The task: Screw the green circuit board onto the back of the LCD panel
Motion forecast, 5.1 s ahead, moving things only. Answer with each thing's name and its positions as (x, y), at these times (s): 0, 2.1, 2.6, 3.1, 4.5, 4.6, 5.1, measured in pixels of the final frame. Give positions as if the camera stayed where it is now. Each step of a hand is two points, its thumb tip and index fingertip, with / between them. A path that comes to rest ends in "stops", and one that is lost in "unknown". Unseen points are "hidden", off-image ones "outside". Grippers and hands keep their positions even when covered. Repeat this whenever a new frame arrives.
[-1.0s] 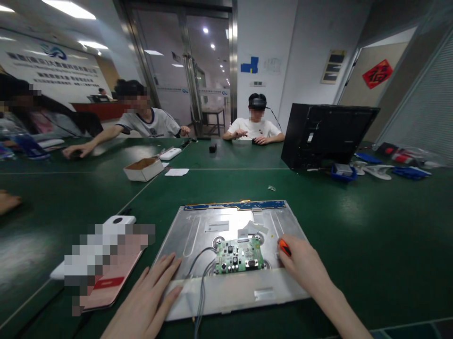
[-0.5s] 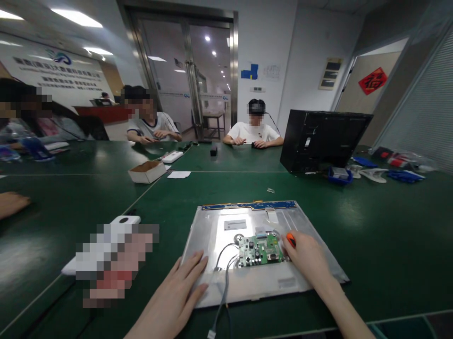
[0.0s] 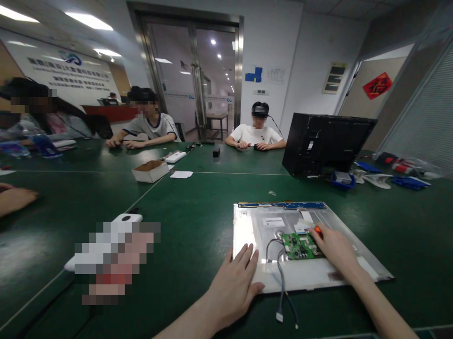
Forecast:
silver LCD panel: (296, 243) (328, 229) (327, 230) (340, 225) (351, 222) stops
green circuit board: (302, 246) (302, 246) (302, 246) (302, 246) (352, 220) stops
orange-handled screwdriver: (318, 232) hidden (369, 236) (358, 216) (372, 228) (372, 229) (364, 225)
left hand: (262, 285)/(260, 255) (318, 259)/(303, 237) unknown

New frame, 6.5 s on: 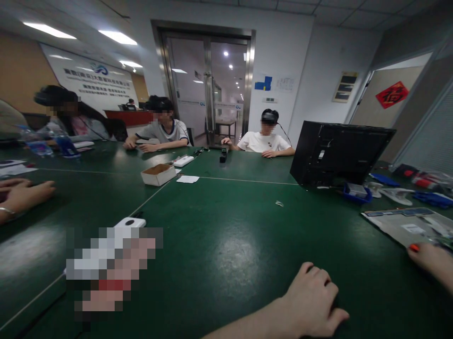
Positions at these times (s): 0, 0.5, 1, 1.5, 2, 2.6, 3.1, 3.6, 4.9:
silver LCD panel: (423, 235) (419, 240) (350, 271) (292, 273) (259, 276) (242, 273) stops
orange-handled screwdriver: (414, 249) (405, 255) (305, 307) (268, 324) (325, 283) (301, 272) (284, 252) (286, 270) (231, 244)
left hand: (353, 323)/(334, 298) (352, 329)/(334, 294) (301, 251)/(291, 235) (253, 249)/(248, 231) (224, 248)/(225, 232) (215, 239)/(212, 238) (223, 254)/(227, 254) (221, 251)/(223, 256) (206, 284)/(209, 282)
right hand: (396, 244)/(417, 260) (391, 252)/(405, 270) (302, 304)/(292, 281) (260, 311)/(252, 278) (315, 277)/(309, 263) (295, 271)/(292, 271) (279, 257)/(279, 262) (277, 277)/(272, 280) (230, 248)/(224, 247)

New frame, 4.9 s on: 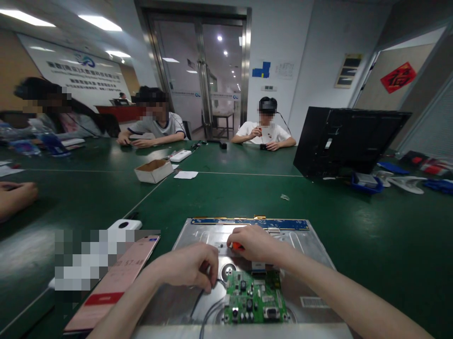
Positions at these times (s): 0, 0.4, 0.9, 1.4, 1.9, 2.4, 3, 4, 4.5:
green circuit board: (254, 298) (254, 298) (254, 294) (253, 259) (254, 296) (257, 292) stops
orange-handled screwdriver: (236, 246) (278, 261) (284, 333) (278, 258) (283, 320) outside outside (313, 228) (283, 234)
left hand: (210, 294)/(213, 292) (224, 250)/(224, 253) (227, 244)/(227, 242) (227, 241)/(227, 242) (228, 242)/(227, 245) (229, 240)/(228, 245) (232, 241)/(231, 243) (231, 243)/(230, 244) (222, 246)/(225, 246)
right hand: (235, 250)/(229, 249) (266, 269)/(258, 259) (269, 319)/(258, 304) (267, 255)/(260, 255) (275, 323)/(264, 311) outside/(285, 294) outside/(292, 305) (287, 230)/(275, 226) (281, 214)/(272, 231)

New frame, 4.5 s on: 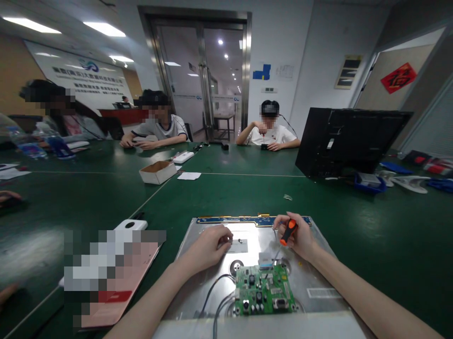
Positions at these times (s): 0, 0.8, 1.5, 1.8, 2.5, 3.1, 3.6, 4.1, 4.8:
orange-handled screwdriver: (288, 232) (288, 233) (294, 229) (292, 230) (291, 229) (267, 217) (249, 225) (240, 233) (241, 228)
small black screw: (231, 240) (242, 266) stops
left hand: (228, 244)/(231, 245) (238, 264)/(241, 266) (239, 268)/(240, 268) (240, 270)/(241, 270) (240, 269)/(241, 270) (236, 270)/(239, 269) (237, 270)/(240, 266) (237, 268)/(237, 266) (239, 268)/(242, 267)
right hand: (286, 212)/(277, 229) (284, 213)/(276, 230) (292, 209)/(284, 223) (291, 210)/(283, 225) (289, 208)/(285, 223) (248, 231)/(244, 227) (245, 242)/(236, 215) (242, 247)/(229, 224) (242, 243)/(231, 221)

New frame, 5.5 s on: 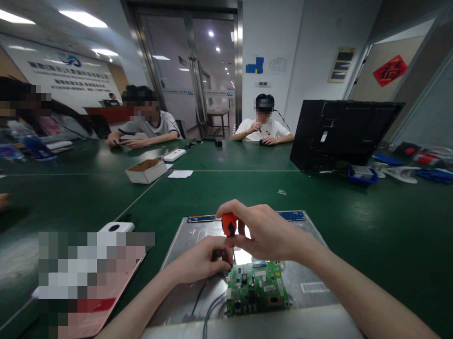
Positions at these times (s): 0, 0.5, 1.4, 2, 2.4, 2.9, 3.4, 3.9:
orange-handled screwdriver: (229, 225) (229, 226) (227, 229) (226, 232) (225, 231) (225, 233) (227, 233) (229, 235)
right hand: (231, 240)/(218, 218) (231, 241)/(218, 218) (230, 243)/(214, 222) (229, 246)/(213, 225) (227, 246)/(213, 225) (228, 247)/(214, 227) (225, 249)/(213, 227) (229, 248)/(215, 236)

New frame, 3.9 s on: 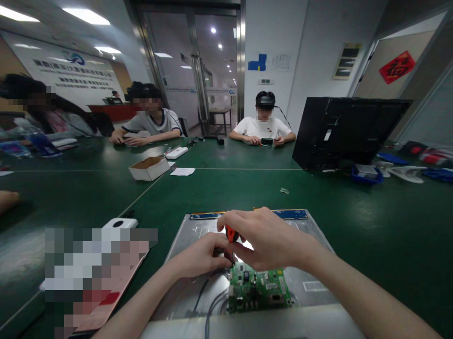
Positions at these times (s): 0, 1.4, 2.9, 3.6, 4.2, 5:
right hand: (231, 245)/(218, 233) (234, 245)/(222, 237) (237, 248)/(227, 240) (239, 248)/(228, 239) (235, 247)/(228, 235) (241, 247)/(228, 236)

